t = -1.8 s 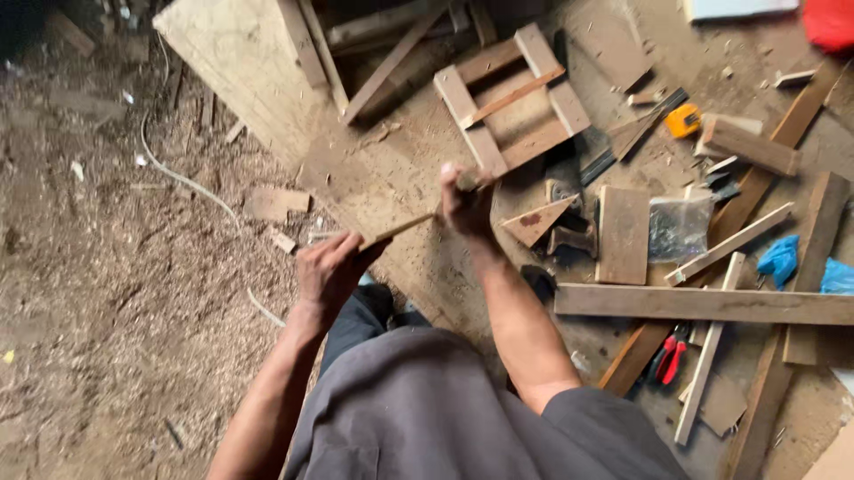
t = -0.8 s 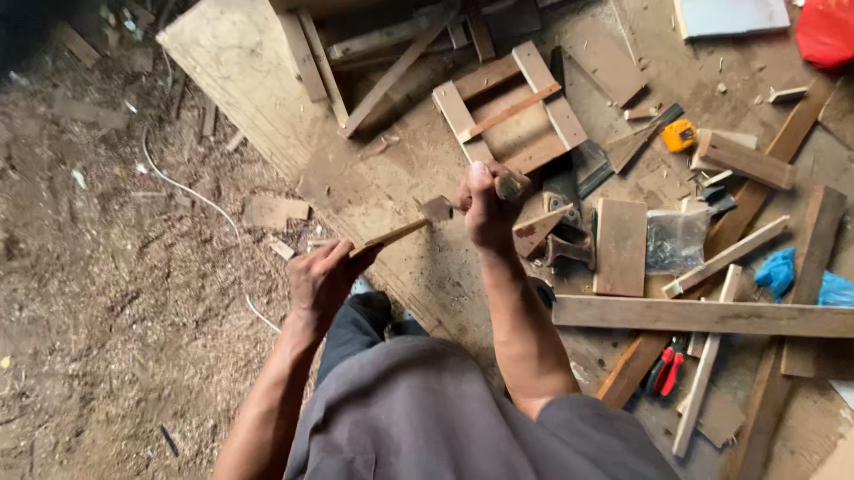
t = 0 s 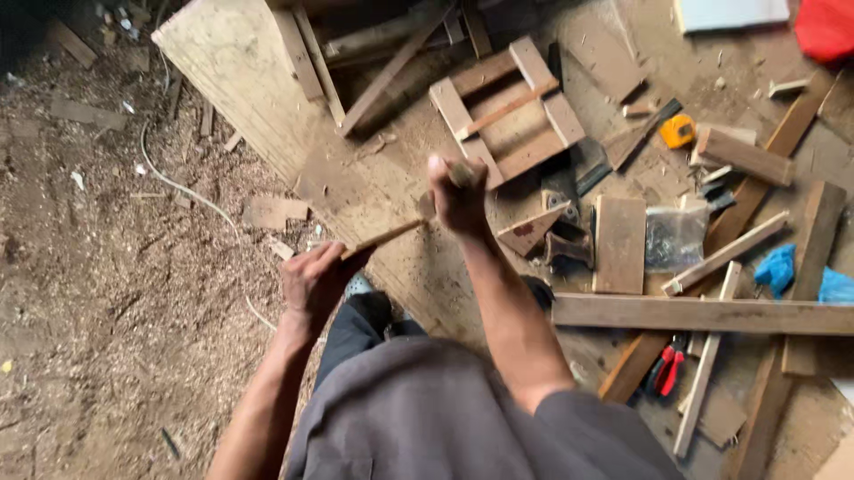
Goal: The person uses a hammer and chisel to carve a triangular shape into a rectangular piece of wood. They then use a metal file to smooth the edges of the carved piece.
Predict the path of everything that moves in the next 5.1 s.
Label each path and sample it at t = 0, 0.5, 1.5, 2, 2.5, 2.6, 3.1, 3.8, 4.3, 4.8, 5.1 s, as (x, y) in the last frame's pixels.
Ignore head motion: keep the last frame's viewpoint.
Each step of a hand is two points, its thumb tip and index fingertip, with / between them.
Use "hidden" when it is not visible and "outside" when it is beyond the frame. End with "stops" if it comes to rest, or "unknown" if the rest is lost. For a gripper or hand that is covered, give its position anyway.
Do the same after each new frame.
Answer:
pointed five-sided wooden board: (379, 241) (368, 236) (374, 240) (372, 233) (369, 228) (359, 229) (359, 231) (354, 240) (364, 244) stops
metal file with wooden handle: (442, 195) (429, 188) (442, 197) (441, 190) (441, 185) (449, 188) (468, 196) (449, 220) (410, 237) stops
left hand: (364, 248)/(340, 257) (362, 249)/(338, 259) (362, 254)/(337, 266) (360, 245)/(335, 254) (350, 241)/(334, 248) (339, 238)/(329, 232) (328, 250)/(329, 234) (332, 258)/(335, 244) (348, 263)/(360, 249) stops
right hand: (435, 158)/(439, 185) (429, 170)/(444, 159) (436, 169)/(436, 193) (428, 157)/(426, 179) (430, 160)/(431, 165) (447, 156)/(439, 170) (486, 157)/(489, 183) (476, 184)/(473, 218) (404, 220)/(420, 245) (391, 237)/(404, 234) (395, 230)/(409, 236)

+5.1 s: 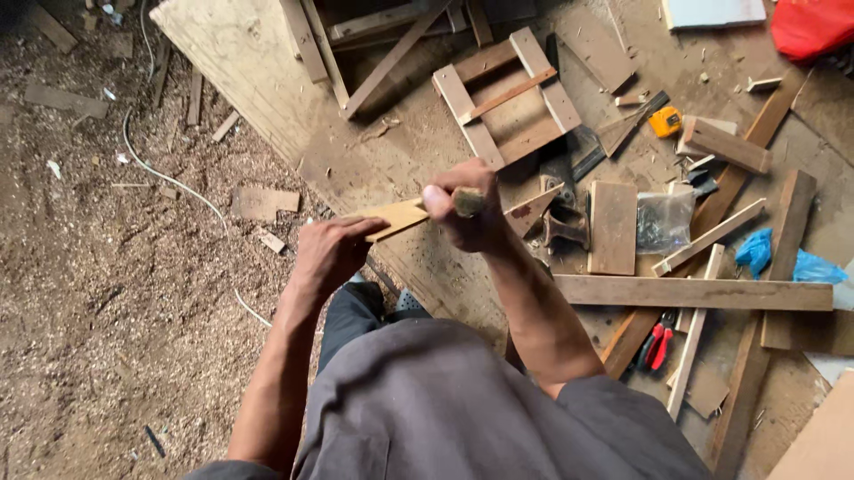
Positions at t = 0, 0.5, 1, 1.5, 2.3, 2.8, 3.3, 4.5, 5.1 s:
pointed five-sided wooden board: (386, 220) (380, 216) (395, 199) (434, 229) (453, 225) (455, 226) (434, 249) (380, 194) (375, 201)
metal file with wooden handle: (443, 203) (500, 187) (472, 207) (464, 249) (457, 254) (496, 268) (508, 274) (443, 248) (466, 280)
left hand: (369, 238)/(385, 224) (349, 208)/(350, 209) (403, 229)/(353, 174) (418, 258)/(405, 217) (419, 240)/(427, 218) (430, 268)/(484, 209) (445, 261)/(472, 207) (388, 196)/(380, 165) (383, 184)/(371, 160)
right hand: (427, 194)/(438, 202) (527, 153)/(522, 186) (531, 204)/(513, 190) (461, 254)/(461, 252) (449, 291)/(463, 281) (478, 301)/(495, 294) (485, 304)/(488, 310) (449, 283)/(454, 257) (471, 304)/(468, 280)

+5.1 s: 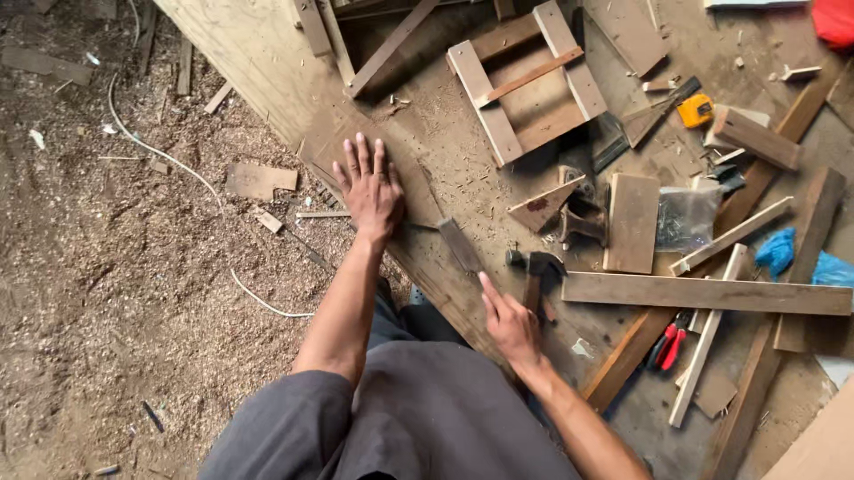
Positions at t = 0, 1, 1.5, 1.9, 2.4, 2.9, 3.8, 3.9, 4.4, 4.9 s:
metal file with wooden handle: (474, 264) (470, 245) (449, 210) (462, 224) (454, 230) (464, 230) (447, 225) (455, 236) (438, 213) (438, 210)
left hand: (387, 157)/(373, 130) (384, 160)/(370, 131) (385, 163)/(372, 136) (384, 164)/(370, 134) (385, 167)/(369, 133) (382, 161)/(365, 131) (383, 169)/(367, 139) (381, 167)/(363, 135) (384, 174)/(365, 144) (385, 176)/(363, 147)
right hand: (478, 288)/(476, 264) (471, 267)/(470, 242) (463, 252)/(461, 229) (466, 265)/(466, 241) (466, 258)/(466, 232) (465, 258)/(464, 232) (458, 254)/(455, 230) (454, 249)/(452, 223) (451, 253)/(451, 228) (444, 234)/(443, 208)

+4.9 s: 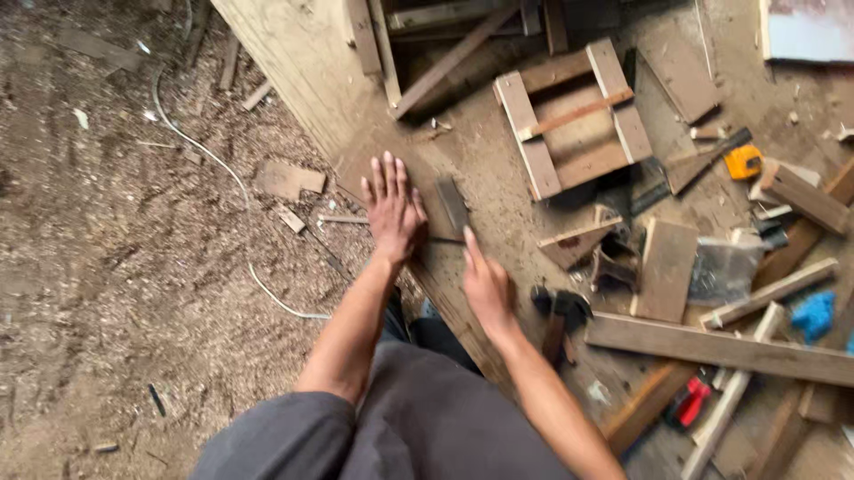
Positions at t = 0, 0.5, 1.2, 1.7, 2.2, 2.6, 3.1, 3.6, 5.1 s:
pointed five-sided wooden board: (400, 192) (400, 182) (387, 172) (390, 153) (402, 166) (401, 133) (401, 167) stops
metal file with wooden handle: (463, 224) (468, 225) (463, 222) (443, 177) (453, 200) (442, 151) (456, 218) (441, 208) (432, 196)
left hand: (410, 179)/(392, 146) (411, 177)/(392, 141) (403, 174)/(384, 138) (409, 175)/(386, 141) (412, 169)/(384, 134) (416, 173)/(392, 136) (385, 144)/(372, 115) stops
right hand: (466, 249)/(469, 222) (473, 251)/(476, 224) (463, 249)/(463, 221) (455, 241)/(456, 213) (444, 224)/(444, 195) (444, 214)/(446, 186) (455, 248)/(460, 221) (438, 239)/(446, 211) (431, 230)/(439, 203)

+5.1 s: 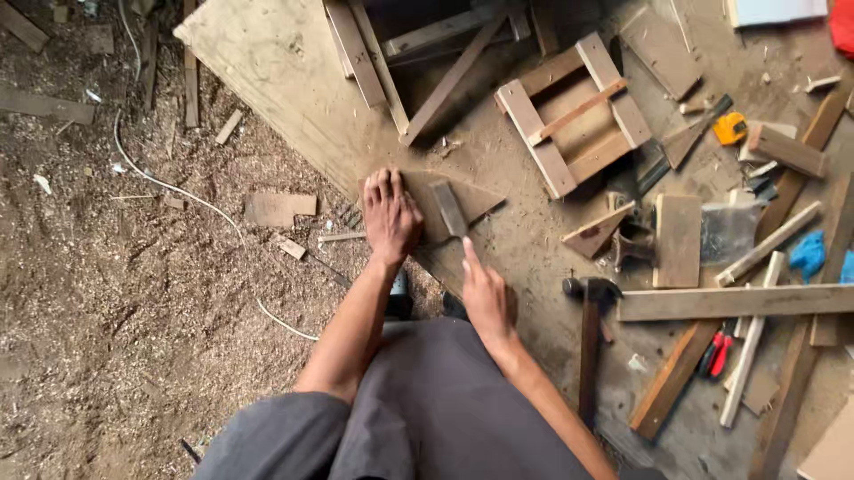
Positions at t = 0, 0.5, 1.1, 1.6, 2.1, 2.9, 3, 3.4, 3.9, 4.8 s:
pointed five-sided wooden board: (430, 205) (444, 232) (465, 240) (489, 223) (508, 226) (494, 215) (494, 209) (498, 207) (496, 210) (490, 199)
metal file with wooden handle: (460, 231) (518, 254) (517, 258) (498, 242) (465, 239) (454, 231) (460, 223) (458, 221) (455, 220) (450, 219)
left hand: (406, 193)/(391, 164) (431, 216)/(399, 195) (443, 257)/(436, 269) (470, 263)/(472, 230) (461, 241)/(461, 249) (452, 255)/(446, 230) (455, 256)/(450, 232) (453, 253)/(448, 228) (454, 245)/(449, 219) (447, 249)/(442, 222)
right hand: (465, 262)/(467, 235) (513, 283)/(520, 259) (515, 287)/(525, 265) (500, 275)/(506, 249) (487, 265)/(482, 247) (494, 220)/(496, 206) stops

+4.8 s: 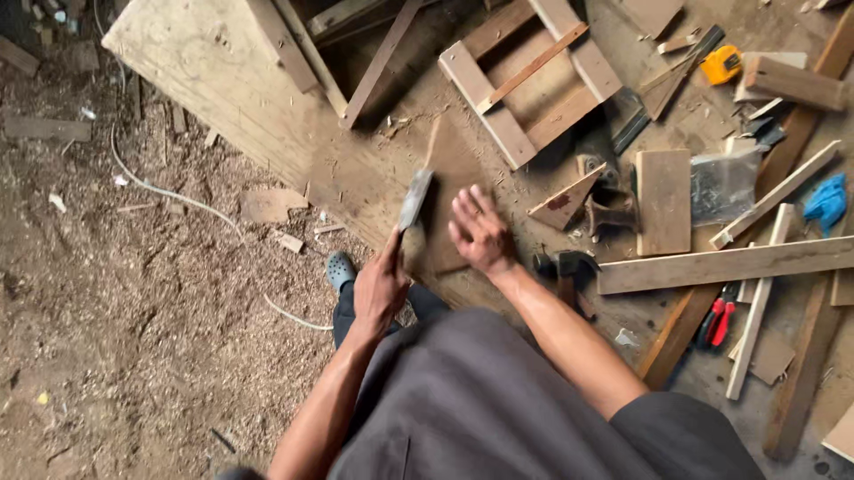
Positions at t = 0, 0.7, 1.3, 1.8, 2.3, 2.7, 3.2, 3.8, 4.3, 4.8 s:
pointed five-sided wooden board: (448, 200) (446, 228) (443, 226) (451, 222) (450, 215) (447, 218) (445, 226) (442, 224) (438, 227) (429, 233)
metal file with wooden handle: (404, 224) (412, 242) (403, 244) (415, 222) (414, 218) (415, 212) (408, 208) (408, 216) (405, 245) (479, 231)
left hand: (403, 256)/(397, 228) (405, 280)/(401, 249) (401, 285)/(399, 247) (412, 261)/(406, 221) (417, 256)/(406, 220) (418, 256)/(409, 215) (407, 255)/(396, 212) (413, 249)/(399, 215) (396, 272)/(396, 261) (426, 268)/(415, 236)
right hand: (455, 227)/(457, 206) (435, 239)/(452, 200) (454, 229)/(451, 200) (459, 227)/(455, 198) (460, 221)/(456, 193) (457, 227)/(456, 198) (452, 230)/(446, 203) (449, 230)/(444, 202) (449, 234)/(444, 207) (468, 250)/(463, 248)

